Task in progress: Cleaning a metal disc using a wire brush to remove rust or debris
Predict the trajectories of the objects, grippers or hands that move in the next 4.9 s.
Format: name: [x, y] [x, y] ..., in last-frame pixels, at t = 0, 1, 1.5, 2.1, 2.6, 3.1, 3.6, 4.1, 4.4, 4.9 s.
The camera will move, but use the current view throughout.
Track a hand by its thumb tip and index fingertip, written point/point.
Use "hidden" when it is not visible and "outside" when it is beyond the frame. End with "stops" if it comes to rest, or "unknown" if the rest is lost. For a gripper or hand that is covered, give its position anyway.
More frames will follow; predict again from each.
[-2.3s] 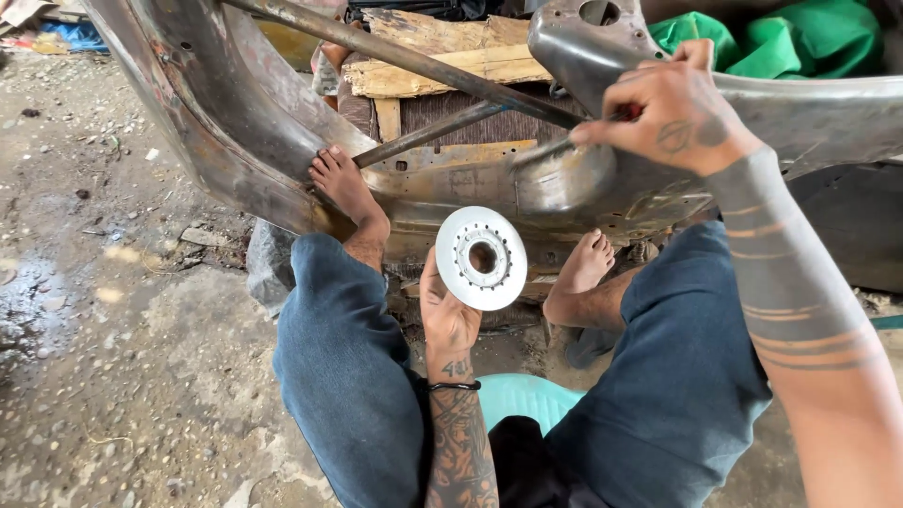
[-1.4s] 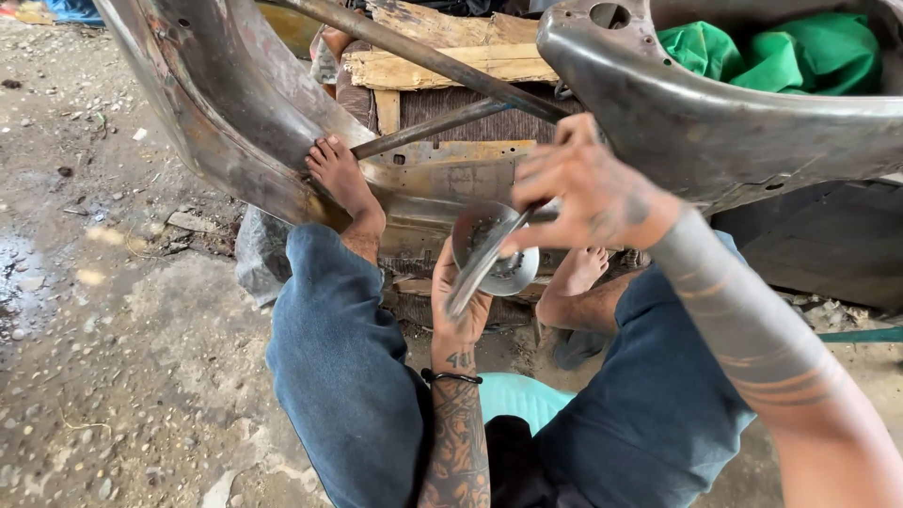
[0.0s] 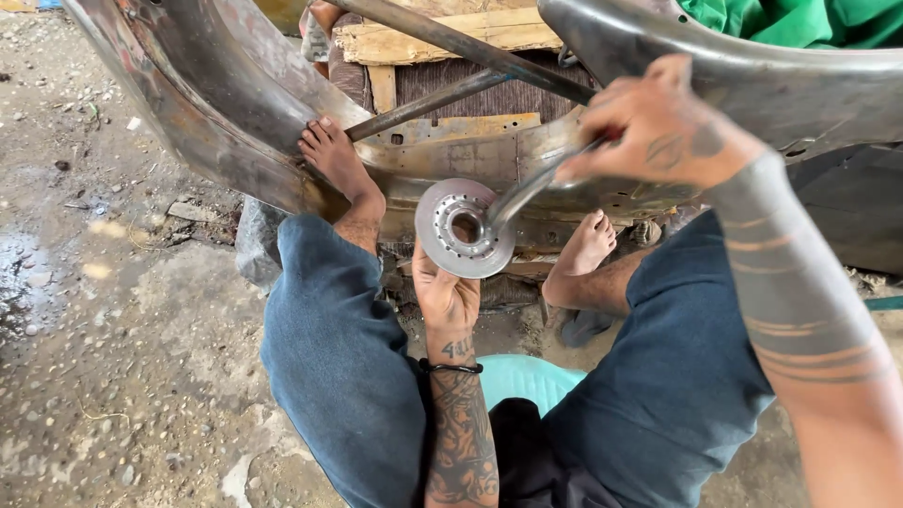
round metal disc: [464, 227] [486, 230] [492, 229] [503, 233] [505, 228] [501, 229] [508, 232] [503, 233] [500, 232] [488, 224]
wire brush: [543, 176] [527, 194] [509, 218] [530, 191] [513, 218] [501, 239] [505, 232] [531, 169] [523, 169] [511, 234]
left hand: [455, 260]/[432, 217] [470, 265]/[453, 215] [478, 256]/[457, 216] [483, 263]/[471, 213] [488, 250]/[474, 213] [496, 252]/[475, 215] [499, 251]/[482, 213] [491, 259]/[472, 211] [487, 260]/[467, 212] [482, 257]/[458, 215]
right hand: [551, 186]/[608, 168] [538, 206]/[571, 190] [525, 221]/[561, 203] [547, 188]/[592, 175] [523, 218]/[564, 203] [515, 238]/[552, 213] [519, 227]/[548, 212] [534, 175]/[584, 177] [531, 172]/[559, 182] [526, 225]/[550, 217]

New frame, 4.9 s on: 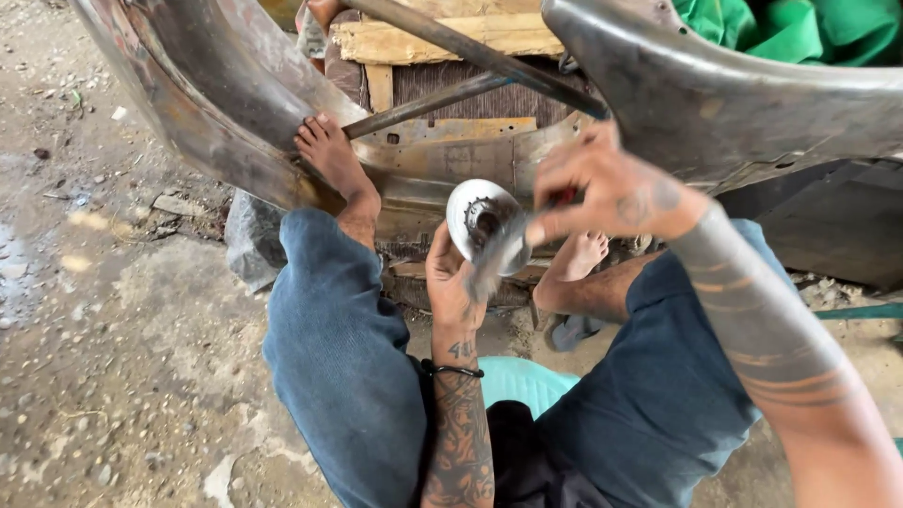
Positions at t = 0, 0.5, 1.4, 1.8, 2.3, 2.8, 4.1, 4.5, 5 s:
wire brush: [514, 236] [522, 210] [523, 224] [523, 228] [518, 244] [524, 201] [517, 245] [520, 214] [526, 205]
left hand: [481, 258]/[458, 215] [475, 257]/[449, 215] [472, 253]/[442, 218] [477, 259]/[448, 222] [482, 257]/[449, 218] [492, 261]/[468, 214] [493, 259]/[476, 214] [482, 252]/[476, 213] [469, 258]/[469, 218]
right hand: [528, 227]/[553, 220] [536, 204]/[575, 201] [535, 217]/[566, 216] [535, 225]/[567, 219] [532, 229]/[561, 226] [534, 203]/[565, 201] [533, 233]/[572, 227] [538, 222]/[572, 215] [543, 210]/[581, 192]

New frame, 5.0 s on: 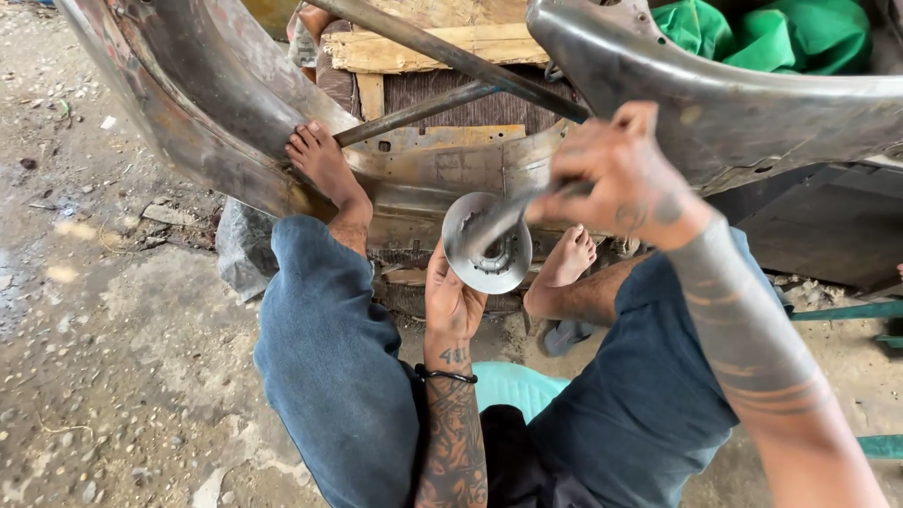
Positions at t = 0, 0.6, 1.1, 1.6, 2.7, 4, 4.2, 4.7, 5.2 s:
round metal disc: [487, 243] [499, 250] [503, 242] [500, 257] [496, 244] [493, 239] [488, 235] [482, 229] [469, 226]
wire brush: [512, 212] [513, 201] [512, 200] [517, 193] [510, 193] [518, 206] [523, 189] [516, 198] [503, 188]
left hand: [459, 265]/[458, 226] [471, 268]/[471, 224] [473, 270]/[470, 225] [475, 274]/[474, 227] [479, 271]/[461, 221] [481, 262]/[456, 215] [480, 262]/[454, 216] [469, 262]/[445, 213] [452, 254]/[436, 209]
right hand: [528, 216]/[565, 199] [530, 202]/[566, 197] [529, 207]/[557, 205] [533, 201]/[557, 198] [529, 176]/[571, 208] [538, 184]/[572, 216] [546, 182]/[580, 215] [541, 198]/[592, 213] [528, 189]/[572, 170]

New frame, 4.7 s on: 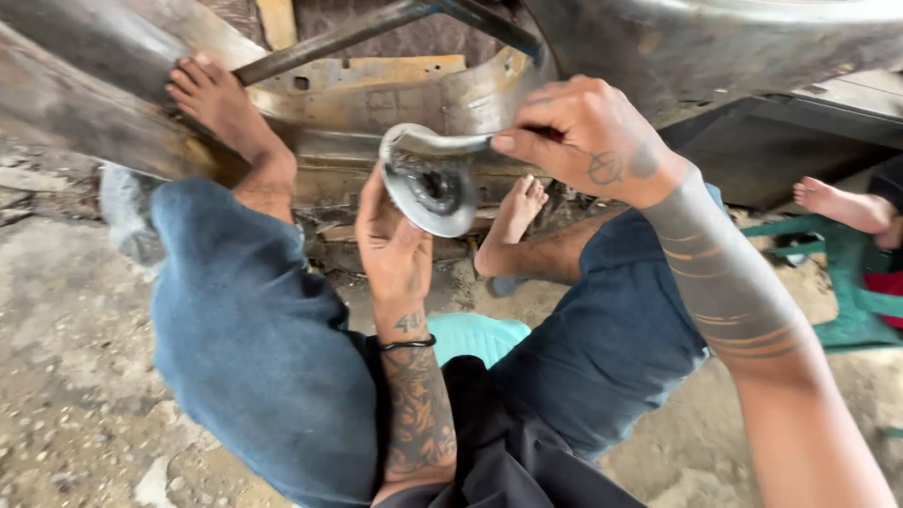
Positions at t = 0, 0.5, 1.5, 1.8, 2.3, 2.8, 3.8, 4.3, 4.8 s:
round metal disc: [429, 182] [413, 179] [390, 187] [381, 193] [374, 188] [382, 191] [378, 193] [391, 197] [395, 195]
wire brush: [468, 145] [452, 133] [431, 78] [393, 141] [398, 150] [397, 165] [407, 205] [403, 164] [407, 147]
left hand: [418, 222]/[384, 165] [397, 214]/[372, 161] [386, 232]/[340, 176] [376, 235]/[332, 188] [367, 226]/[329, 192] [375, 226]/[338, 191] [382, 240]/[336, 197] [390, 237]/[343, 203] [391, 237]/[338, 196]
right hand: [498, 145]/[553, 159] [482, 134]/[529, 109] [457, 81]/[516, 133] [424, 127]/[495, 167] [434, 153]/[491, 168] [432, 161]/[508, 173] [440, 180]/[510, 200] [439, 161]/[488, 183] [444, 160]/[469, 187]

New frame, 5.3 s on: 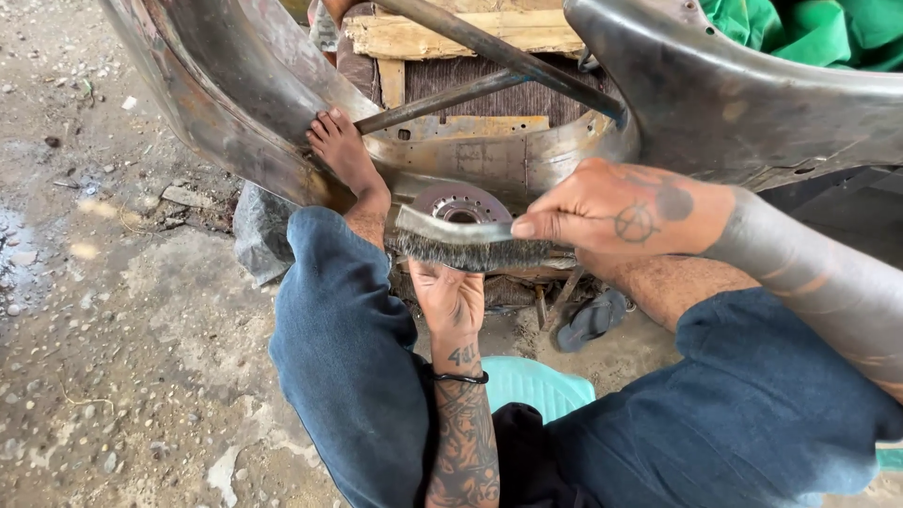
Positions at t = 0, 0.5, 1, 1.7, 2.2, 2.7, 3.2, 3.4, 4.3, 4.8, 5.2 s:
round metal disc: [461, 220] [467, 231] stops
wire brush: [488, 237] [494, 203] [498, 196] [501, 187] [494, 214] [494, 228] [506, 185] [495, 220] [491, 225] [504, 190] [498, 209]
left hand: [460, 264]/[416, 223] [460, 265]/[419, 221] [467, 267]/[427, 221] [465, 265]/[428, 220] [461, 265]/[427, 222] [462, 265]/[425, 225] [460, 261]/[432, 218] [461, 262]/[436, 226] [461, 259]/[431, 223] [460, 265]/[434, 215] [459, 261]/[437, 222]
right hand: [519, 219]/[584, 238] [527, 202]/[553, 229] [528, 201]/[570, 224] [531, 192]/[560, 206] [528, 212]/[565, 233] [527, 220]/[592, 239] [533, 198]/[574, 223] [531, 214]/[570, 223] [523, 217]/[582, 240] [530, 193]/[600, 216] [533, 208]/[581, 223]

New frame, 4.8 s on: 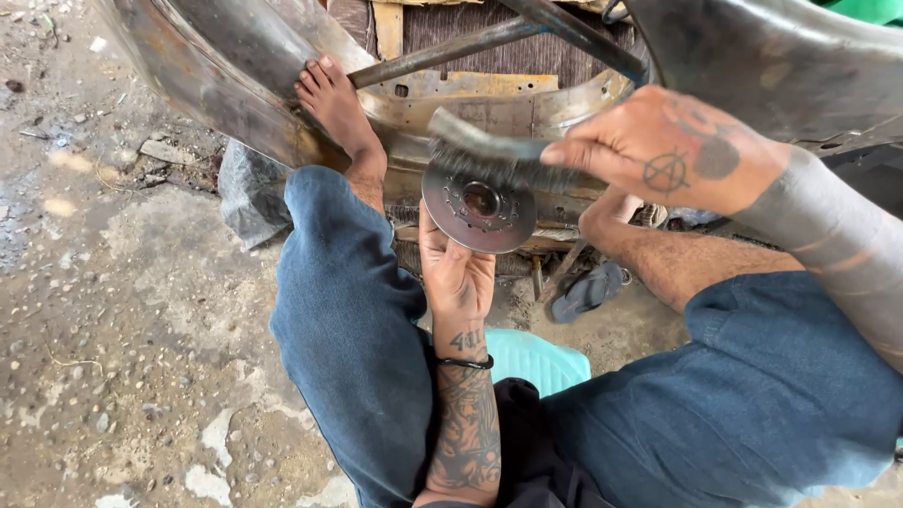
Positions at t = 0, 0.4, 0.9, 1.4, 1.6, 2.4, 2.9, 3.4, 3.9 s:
wire brush: [518, 155] [511, 177] [520, 157] [518, 172] [521, 157] [509, 191] [524, 162] [512, 173] [518, 162]
right hand: [548, 160]/[623, 188] [552, 177]/[603, 196] [549, 170]/[606, 204] [550, 171]/[617, 195] [552, 168]/[586, 186] [542, 188]/[619, 200] [553, 170]/[624, 195] [539, 174]/[614, 189] [545, 161]/[594, 191]

